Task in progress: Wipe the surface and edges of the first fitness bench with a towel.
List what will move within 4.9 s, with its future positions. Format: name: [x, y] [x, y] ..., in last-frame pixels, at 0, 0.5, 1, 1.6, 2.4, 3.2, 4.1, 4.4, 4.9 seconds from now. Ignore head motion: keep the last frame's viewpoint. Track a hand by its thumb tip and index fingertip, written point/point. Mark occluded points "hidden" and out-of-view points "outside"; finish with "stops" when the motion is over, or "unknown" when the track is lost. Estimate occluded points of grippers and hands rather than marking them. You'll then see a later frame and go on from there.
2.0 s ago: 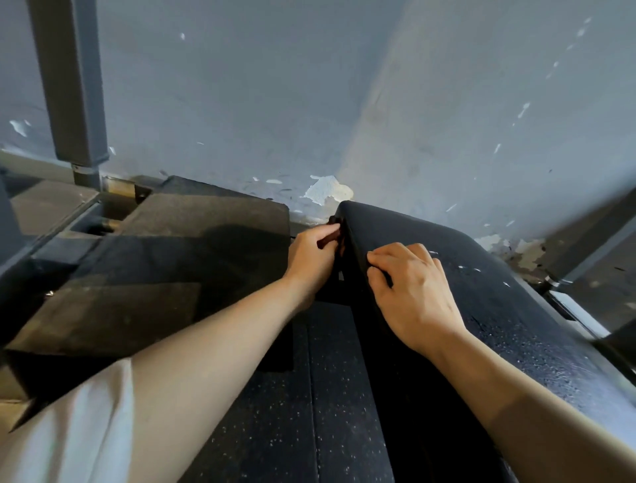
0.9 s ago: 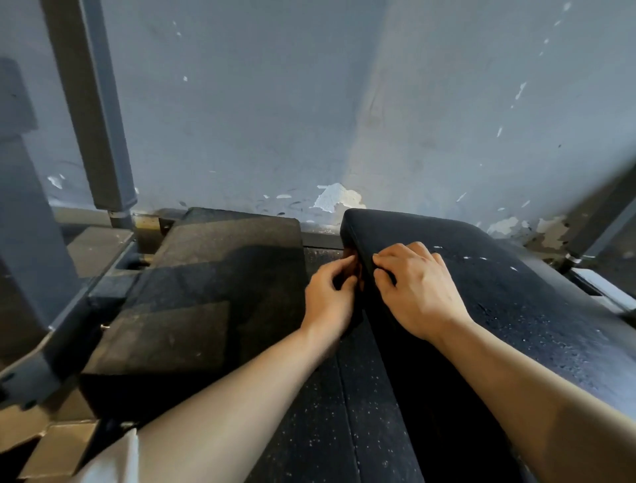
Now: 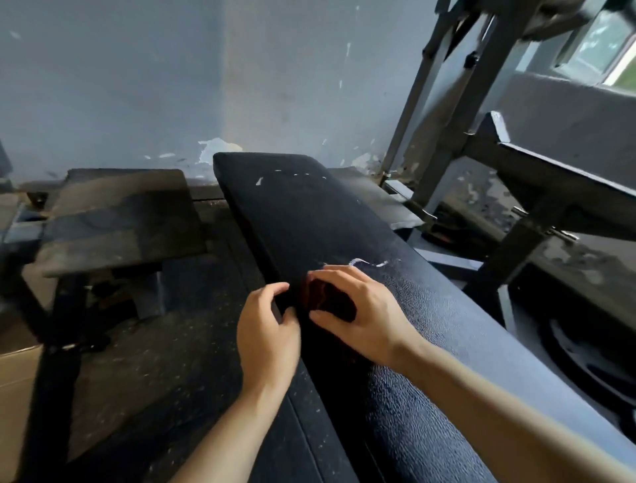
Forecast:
dark red towel: [324, 297] [367, 291] [360, 289] [414, 291] [368, 283] [386, 246] [278, 259] [325, 246] [336, 255]
left hand: [286, 305]/[288, 280] [298, 321]/[291, 290] [332, 345]/[326, 316] [365, 361]/[371, 344] [356, 341]/[363, 318] [315, 316]/[318, 294] [294, 304]/[287, 290] [303, 309]/[285, 265] [308, 317]/[287, 269]
right hand: [311, 316]/[312, 280] [359, 309]/[360, 287] [357, 302]/[356, 277] [410, 300]/[408, 276] [366, 302]/[359, 272] [386, 253]/[386, 237] [272, 268]/[263, 241] [320, 254]/[320, 232] [340, 263]/[330, 237]

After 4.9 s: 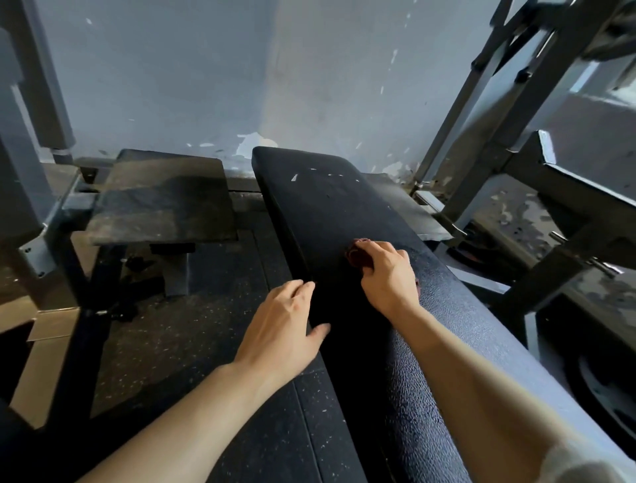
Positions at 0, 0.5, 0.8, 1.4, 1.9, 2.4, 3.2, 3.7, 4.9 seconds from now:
dark red towel: [364, 257] [346, 260] [384, 259] [334, 216] [360, 213] [398, 222] [390, 208] [367, 196] [315, 219]
left hand: [333, 313]/[317, 264] [333, 306]/[311, 258] [343, 308]/[334, 264] [305, 267]/[294, 235] [310, 270]/[322, 251] [310, 273]/[329, 251] [336, 221]/[346, 213] [331, 216]/[336, 206] [286, 260]/[285, 239]
right hand: [368, 265]/[360, 239] [315, 291]/[315, 263] [368, 271]/[364, 257] [311, 226]/[313, 212] [346, 220]/[345, 208] [381, 227]/[381, 215] [380, 216]/[382, 205] [357, 205]/[356, 194] [297, 242]/[296, 221]

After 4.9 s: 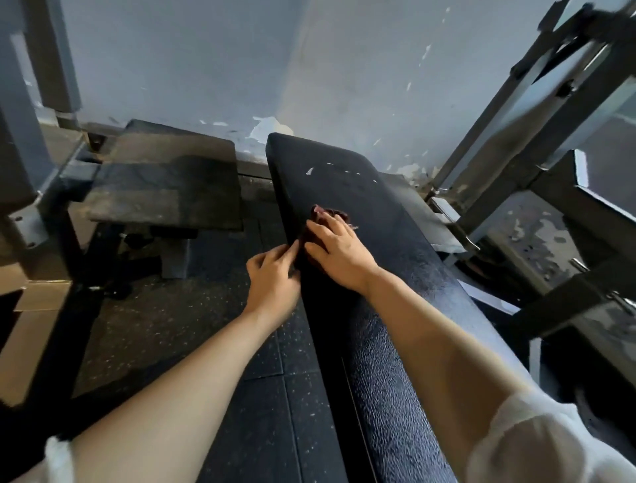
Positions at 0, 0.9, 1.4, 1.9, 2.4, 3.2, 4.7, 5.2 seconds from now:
dark red towel: [328, 220] [324, 232] [297, 184] [293, 168] [315, 170] [334, 169] [311, 156] [363, 175]
left hand: [293, 261]/[294, 237] [289, 262]/[293, 229] [296, 226]/[280, 194] [302, 214]/[272, 173] [301, 214]/[286, 183] [323, 186]/[319, 173] [324, 188]/[317, 173] [335, 199]/[341, 188]
right hand: [306, 242]/[307, 219] [300, 256]/[304, 227] [284, 198]/[285, 180] [287, 175]/[284, 164] [309, 174]/[305, 166] [330, 178]/[323, 170] [319, 166]/[313, 158] [369, 183]/[364, 177]

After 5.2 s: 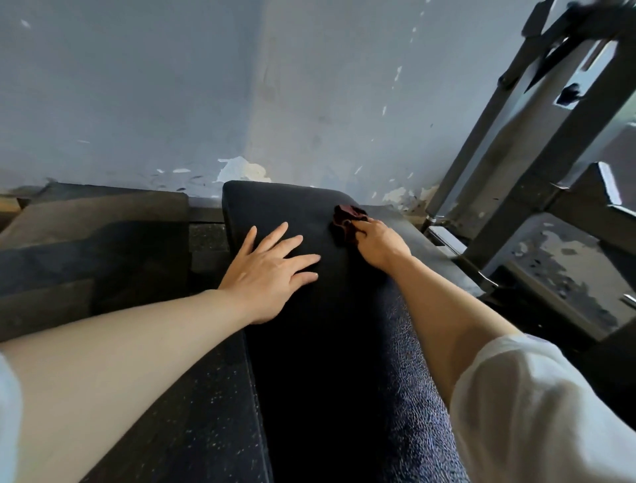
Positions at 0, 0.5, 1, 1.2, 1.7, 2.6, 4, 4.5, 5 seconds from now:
dark red towel: [349, 222] [374, 243] [303, 213] [339, 211] [339, 197] [236, 183] [304, 277] [312, 406] outside
left hand: [314, 270]/[322, 249] [312, 269]/[326, 253] [307, 261]/[299, 233] [300, 250]/[292, 216] [290, 236]/[280, 210] [281, 237]/[217, 210] [263, 376]/[256, 335] outside/[240, 459] outside
right hand: [358, 232]/[350, 223] [384, 253]/[377, 243] [313, 225]/[305, 212] [336, 221]/[331, 210] [333, 204]/[334, 194] [246, 198]/[230, 187] [324, 299]/[297, 276] [329, 454]/[296, 404] outside

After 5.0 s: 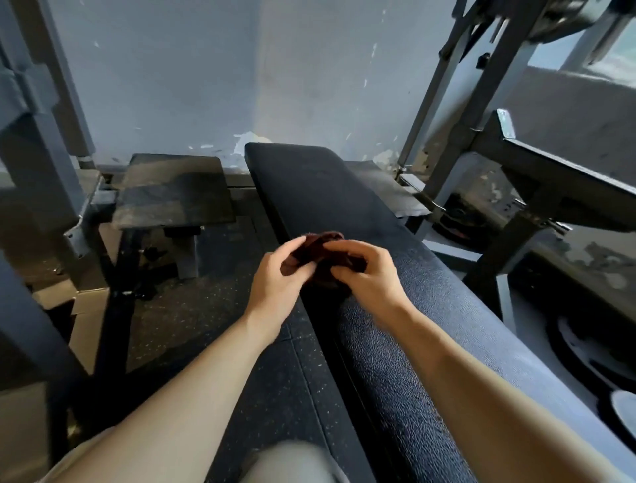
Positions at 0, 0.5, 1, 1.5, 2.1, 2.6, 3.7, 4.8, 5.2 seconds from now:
dark red towel: [321, 258] [441, 262] [551, 275] hidden hidden hidden hidden outside outside
left hand: [313, 260]/[310, 234] [418, 237]/[430, 229] [522, 240]/[557, 232] unknown
right hand: [335, 275]/[324, 247] [454, 274]/[469, 244] [565, 280]/[557, 268] unknown

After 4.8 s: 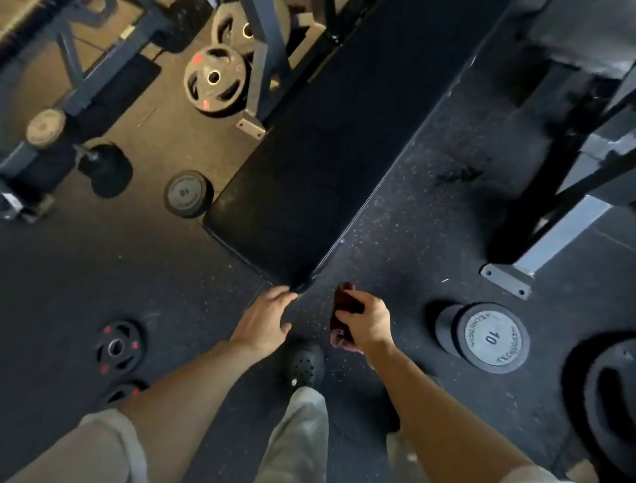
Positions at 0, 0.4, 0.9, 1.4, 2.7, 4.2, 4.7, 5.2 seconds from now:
dark red towel: [345, 319] [323, 288] [328, 281] [324, 286] [279, 325] [292, 323] [276, 292] [273, 294]
left hand: [291, 321]/[296, 287] [274, 302]/[291, 265] [262, 299]/[292, 265] [263, 303]/[292, 266] [274, 339]/[270, 302] [289, 321]/[289, 310] [276, 290]/[276, 281] [275, 299]/[273, 286]
right hand: [339, 316]/[340, 292] [329, 282]/[328, 267] [322, 282]/[334, 269] [320, 287]/[331, 270] [281, 331]/[279, 311] [311, 309]/[298, 275] stops

